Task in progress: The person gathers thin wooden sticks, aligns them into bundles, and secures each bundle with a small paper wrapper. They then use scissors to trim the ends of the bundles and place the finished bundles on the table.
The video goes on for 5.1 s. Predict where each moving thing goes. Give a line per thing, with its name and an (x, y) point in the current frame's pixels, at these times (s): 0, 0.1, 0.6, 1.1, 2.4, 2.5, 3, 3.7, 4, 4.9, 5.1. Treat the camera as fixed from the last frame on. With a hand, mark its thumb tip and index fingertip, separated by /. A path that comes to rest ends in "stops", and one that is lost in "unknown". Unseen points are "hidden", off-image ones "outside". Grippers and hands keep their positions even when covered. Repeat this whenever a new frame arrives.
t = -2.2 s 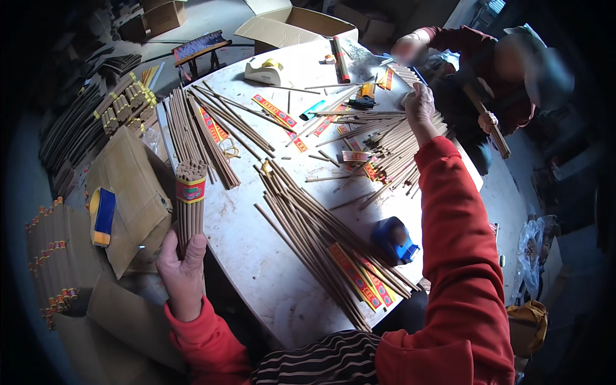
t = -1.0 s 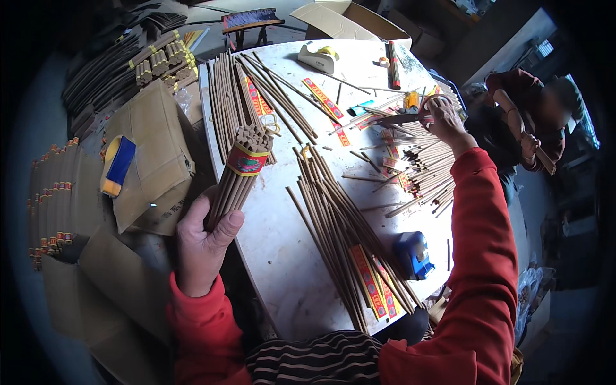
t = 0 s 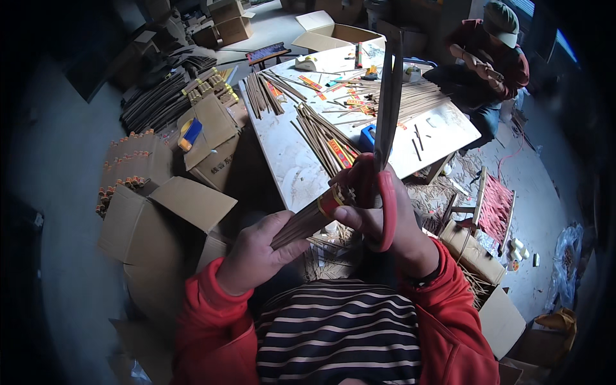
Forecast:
labeled bundle of incense sticks: (304, 224) (304, 254) (310, 243) (315, 252) (324, 257) (324, 257) (330, 261) (311, 247) (309, 242) (324, 255) (324, 255)
red-handled scissors: (382, 154) (365, 179) (370, 201) (351, 252) (362, 245) (364, 246) (356, 256) (368, 249) (382, 256) (369, 254) (359, 254)
left hand: (308, 245)/(299, 221) (309, 273)/(303, 241) (308, 253)/(319, 231) (318, 268)/(321, 241) (327, 272)/(330, 245) (327, 272)/(330, 245) (329, 276)/(334, 246) (319, 262)/(317, 235) (320, 258)/(314, 229) (327, 273)/(329, 241) (326, 275)/(328, 244)
right hand: (332, 216)/(349, 179) (325, 242)/(341, 212) (349, 258)/(354, 224) (354, 287)/(357, 243) (361, 279)/(368, 250) (363, 278)/(369, 245) (361, 285)/(361, 247) (367, 280)/(378, 255) (382, 282)/(401, 262) (368, 284)/(377, 248) (362, 286)/(366, 243)

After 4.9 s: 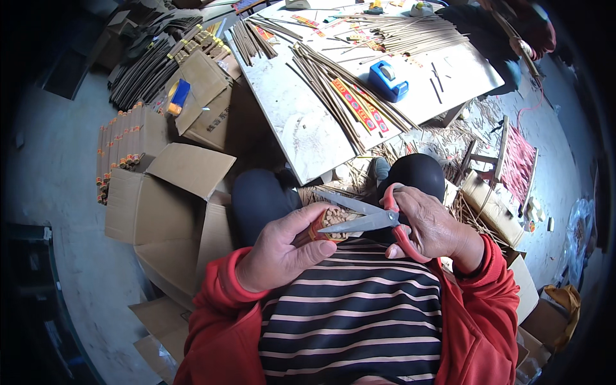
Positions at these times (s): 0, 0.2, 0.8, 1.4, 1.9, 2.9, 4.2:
labeled bundle of incense sticks: (329, 226) (330, 226) (336, 232) (340, 232) (331, 227) (150, 179) (156, 148)
red-handled scissors: (385, 218) (374, 217) (370, 217) (374, 217) (377, 208) (366, 171) (282, 89)
left hand: (334, 250)/(335, 206) (333, 253)/(335, 210) (338, 253)/(343, 216) (339, 256)/(345, 213) (335, 250)/(339, 211) (32, 193)/(40, 123) (98, 193)/(96, 182)
right hand: (384, 254)/(395, 209) (377, 257)/(381, 204) (374, 257)/(382, 205) (377, 252)/(391, 211) (376, 245)/(387, 210) (366, 188)/(373, 182) (283, 105)/(297, 96)

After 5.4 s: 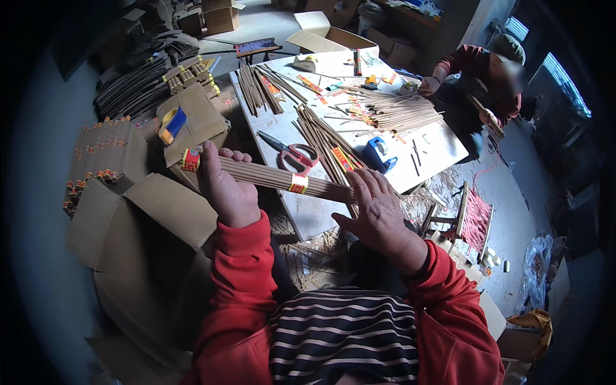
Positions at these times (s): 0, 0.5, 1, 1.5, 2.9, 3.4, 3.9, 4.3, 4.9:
labeled bundle of incense sticks: (274, 178) (299, 210) (300, 168) (293, 173) (326, 175) (494, 321) (428, 369) (401, 361) (405, 350)
left hand: (205, 143)/(218, 153) (271, 149)/(278, 163) (349, 139)/(334, 126) (332, 125)/(319, 121) (372, 175)/(347, 109) (332, 281)/(329, 274) (300, 265)/(296, 262) (291, 259)/(286, 257) (317, 276)/(314, 277)
right hand: (342, 216)/(351, 177) (337, 255)/(339, 239) (289, 201)/(295, 181) (297, 210)/(298, 189) (337, 220)/(344, 198) (484, 323)/(488, 327) (417, 372)/(422, 375) (391, 368)/(397, 369) (391, 367)/(393, 369)

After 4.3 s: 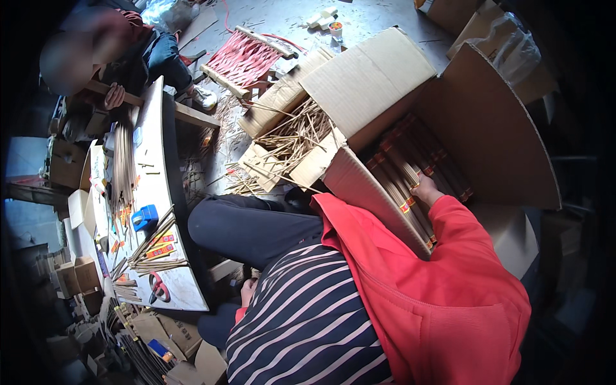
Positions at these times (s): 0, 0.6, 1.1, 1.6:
labeled bundle of incense sticks: (408, 173) (398, 159) hidden hidden
left hand: (257, 280)/(257, 281) (262, 275)/(265, 276) (265, 269)/(267, 268) (269, 271)/(269, 269)
right hand: (411, 190)/(418, 180) (416, 182)/(419, 178) (390, 79)/(389, 71) (290, 181)/(290, 167)

